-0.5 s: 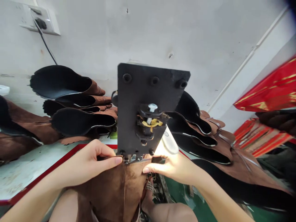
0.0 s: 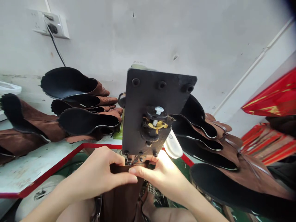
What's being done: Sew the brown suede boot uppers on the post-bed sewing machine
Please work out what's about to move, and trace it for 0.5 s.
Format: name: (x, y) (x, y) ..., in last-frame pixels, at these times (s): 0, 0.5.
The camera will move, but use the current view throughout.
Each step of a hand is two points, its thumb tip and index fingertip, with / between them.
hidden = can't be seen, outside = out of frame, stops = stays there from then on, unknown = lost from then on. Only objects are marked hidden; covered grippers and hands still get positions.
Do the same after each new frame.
brown suede boot upper: (123, 199) (127, 192)

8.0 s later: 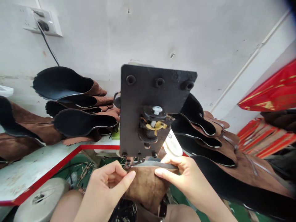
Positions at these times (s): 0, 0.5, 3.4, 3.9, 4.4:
brown suede boot upper: (144, 186) (143, 187) (120, 194) (120, 203) (120, 201)
left hand: (135, 174)/(123, 186) (132, 172)/(120, 187) (112, 162)/(109, 164) (134, 175)/(119, 185) unknown
right hand: (154, 169)/(159, 175) (151, 167)/(156, 173) (144, 171)/(144, 166) (132, 169)/(132, 165) (137, 183)/(146, 183)

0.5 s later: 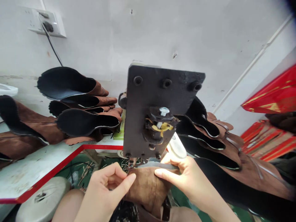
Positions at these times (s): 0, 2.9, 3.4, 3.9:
brown suede boot upper: (146, 188) (123, 194) (122, 204) (123, 201)
left hand: (134, 173)/(122, 188) (114, 162)/(111, 164) (136, 176)/(122, 185) unknown
right hand: (154, 168)/(159, 174) (147, 172)/(147, 167) (134, 170)/(134, 165) (140, 184)/(149, 184)

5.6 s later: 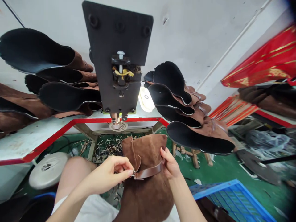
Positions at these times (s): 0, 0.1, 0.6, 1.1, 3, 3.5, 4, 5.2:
brown suede boot upper: (146, 179) (142, 178) (140, 169) (126, 164) hidden hidden hidden hidden
brown suede boot upper: hidden hidden hidden hidden outside outside (153, 159) (123, 149)
left hand: (134, 170)/(133, 175) (132, 166)/(130, 167) (118, 152)/(120, 154) (128, 161)/(128, 161) unknown
right hand: (158, 148)/(156, 146) (158, 149)/(155, 145) (157, 137)/(153, 134) (134, 138)/(137, 127) outside outside (156, 166)/(152, 152) unknown

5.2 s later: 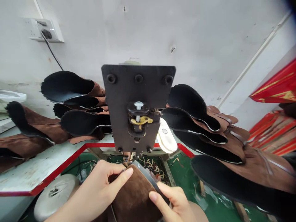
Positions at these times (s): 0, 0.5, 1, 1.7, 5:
brown suede boot upper: (135, 196) (137, 188) (128, 186) (138, 186) (124, 188)
left hand: (130, 169)/(125, 188) (127, 167)/(117, 191) (109, 169)/(106, 193) (129, 165)/(114, 181) (126, 165)/(109, 182)

